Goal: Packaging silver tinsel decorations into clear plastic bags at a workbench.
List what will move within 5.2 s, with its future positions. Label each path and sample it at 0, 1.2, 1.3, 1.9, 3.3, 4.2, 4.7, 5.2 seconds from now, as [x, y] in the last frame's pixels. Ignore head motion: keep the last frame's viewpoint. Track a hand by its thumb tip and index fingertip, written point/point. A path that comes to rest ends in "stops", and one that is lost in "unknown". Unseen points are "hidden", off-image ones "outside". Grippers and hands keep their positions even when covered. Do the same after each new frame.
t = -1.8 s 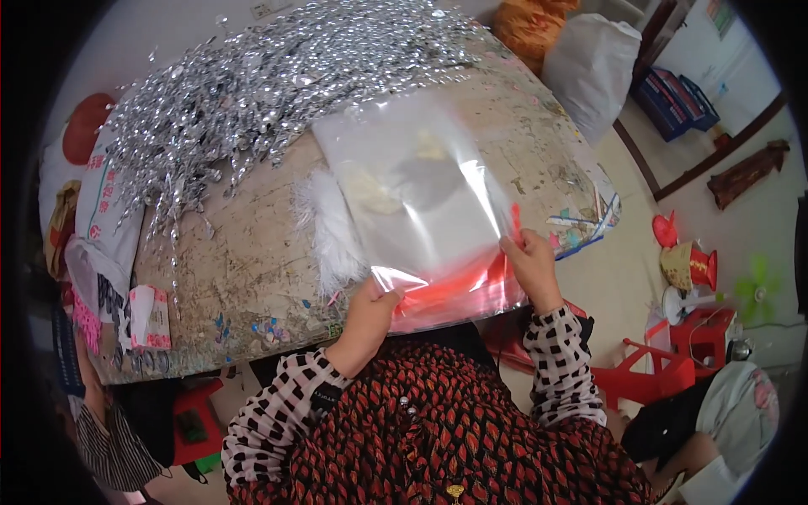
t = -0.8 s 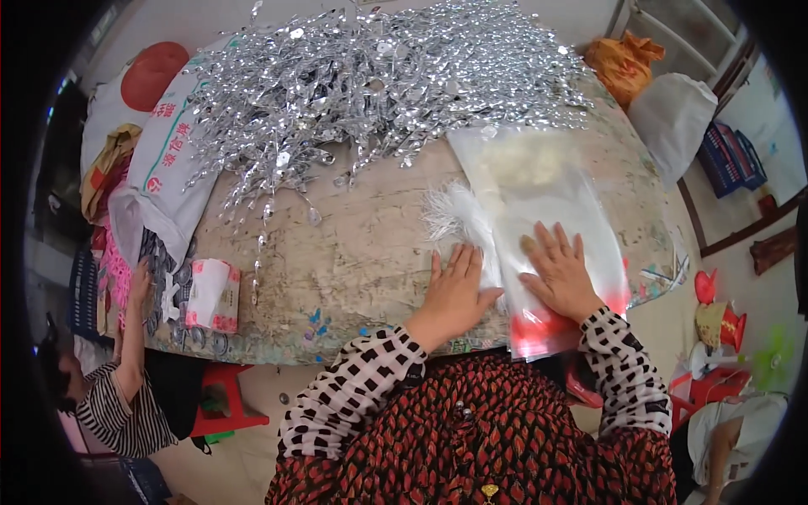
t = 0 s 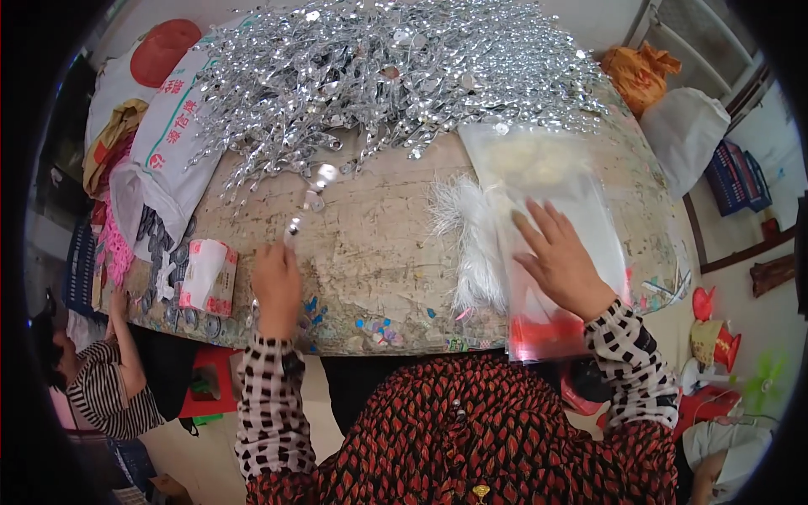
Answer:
bunch of twisted silver tinsel strips: [300, 217] [297, 181] [297, 181] [281, 204] [342, 271] [385, 265] [373, 271] [372, 277]
left hand: [289, 253]/[286, 244] [288, 163]/[295, 156] [284, 162]/[293, 154] [280, 179]/[288, 172] [352, 258]/[366, 246] [381, 246]/[414, 237] [369, 259]/[389, 248] [366, 255]/[389, 249]
right hand: [517, 261]/[512, 218] [343, 54]/[358, 28] [340, 58]/[353, 31] [337, 168]/[337, 161] [507, 141]/[498, 136] [479, 130]/[477, 122] [550, 120]/[543, 114] [600, 120]/[596, 120]

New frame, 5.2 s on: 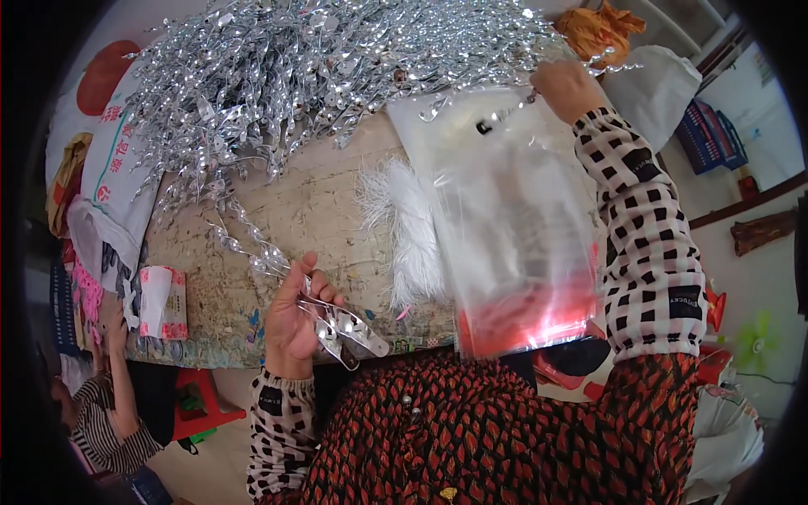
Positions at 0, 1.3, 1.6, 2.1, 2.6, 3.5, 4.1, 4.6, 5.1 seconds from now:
bunch of twisted silver tinsel strips: [297, 288] [293, 326] [290, 329] [292, 326] [288, 320] [288, 319] [286, 320] [278, 312] [277, 348]
left hand: [288, 266]/[310, 256] [296, 309]/[300, 292] [284, 313]/[296, 300] [288, 313]/[300, 299] [291, 314]/[298, 311] [289, 307]/[306, 303] [280, 306]/[303, 297] [280, 307]/[298, 301] [289, 327]/[301, 327]
right hand: [546, 79]/[542, 78] [314, 324]/[317, 290] [317, 327]/[309, 313] [304, 304]/[307, 304] [296, 293]/[290, 285] [317, 317]/[314, 296] [305, 346]/[305, 300] [313, 368]/[296, 302] [340, 376]/[298, 338]

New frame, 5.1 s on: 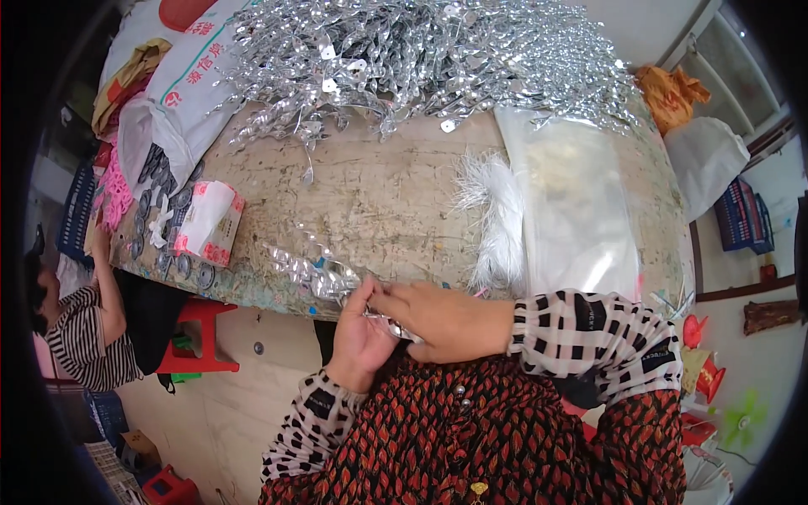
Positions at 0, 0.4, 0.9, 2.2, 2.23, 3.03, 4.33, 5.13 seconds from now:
bunch of twisted silver tinsel strips: [347, 293] [331, 259] [343, 246] [327, 270] [326, 270] [336, 282] [312, 295] [320, 293]
left hand: [363, 276]/[377, 279] [336, 238]/[342, 252] [353, 229]/[366, 223] [342, 263]/[340, 255] [343, 261]/[341, 252] [362, 300]/[365, 264] [334, 288]/[330, 279] [332, 292]/[332, 276]
right hand: [411, 336]/[379, 287] [377, 116]/[375, 112] [387, 233]/[392, 232] [300, 172]/[327, 173] [306, 165]/[329, 169] [409, 339]/[429, 331] [340, 185]/[337, 180] [311, 179]/[322, 178]

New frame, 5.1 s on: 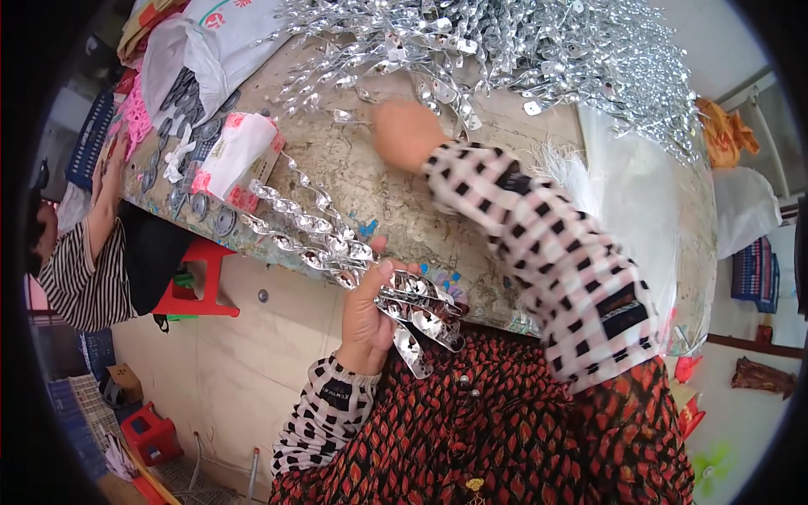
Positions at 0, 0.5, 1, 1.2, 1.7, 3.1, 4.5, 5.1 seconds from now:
bunch of twisted silver tinsel strips: [360, 268] [356, 274] [358, 270] [352, 262] [358, 259] [377, 254] [374, 259] [372, 263]
left hand: [376, 270]/[374, 250] [380, 273]/[378, 255] [387, 287]/[387, 256] [384, 283]/[398, 255] [392, 279]/[393, 227] [372, 259]/[408, 238] [362, 261]/[383, 226] [356, 265]/[378, 227]
right hand: [363, 138]/[374, 138] [562, 58]/[548, 61] [480, 300]/[480, 287] [468, 259]/[461, 245] [390, 82]/[373, 74] [467, 292]/[457, 282] [448, 128]/[446, 122] [444, 273]/[436, 256]

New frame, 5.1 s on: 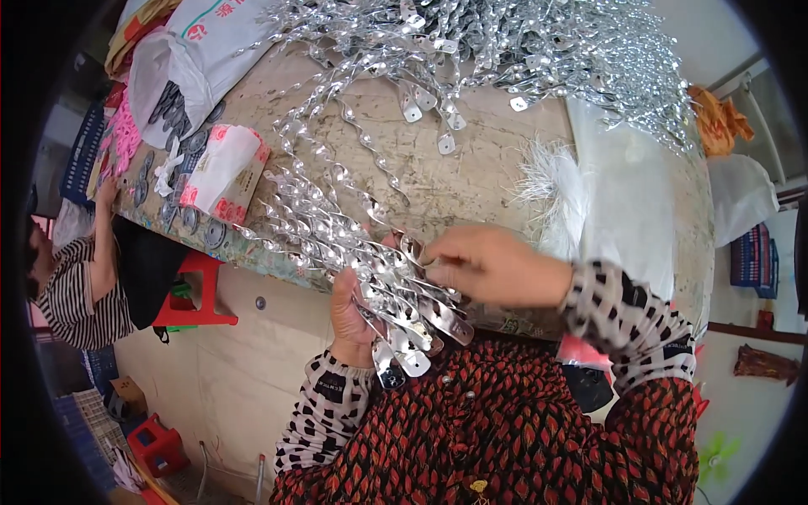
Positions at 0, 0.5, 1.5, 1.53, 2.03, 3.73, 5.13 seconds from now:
bunch of twisted silver tinsel strips: [364, 268] [366, 264] [372, 267] [373, 267] [384, 274] [361, 297] [440, 271]
single twisted silver tinsel strip: [369, 143] [381, 145] [532, 223] [517, 228] hidden hidden hidden
left hand: [347, 270]/[371, 230] [346, 257]/[374, 225] [357, 260]/[396, 232] [356, 261]/[396, 235] [369, 268]/[396, 249] [402, 311]/[397, 287] [271, 267]/[277, 249]
right hand: [437, 278]/[430, 260] [420, 175]/[416, 157] [602, 122]/[581, 113] [570, 116]/[553, 109] [340, 206]/[314, 173] [410, 308]/[331, 288] [464, 251]/[409, 262]

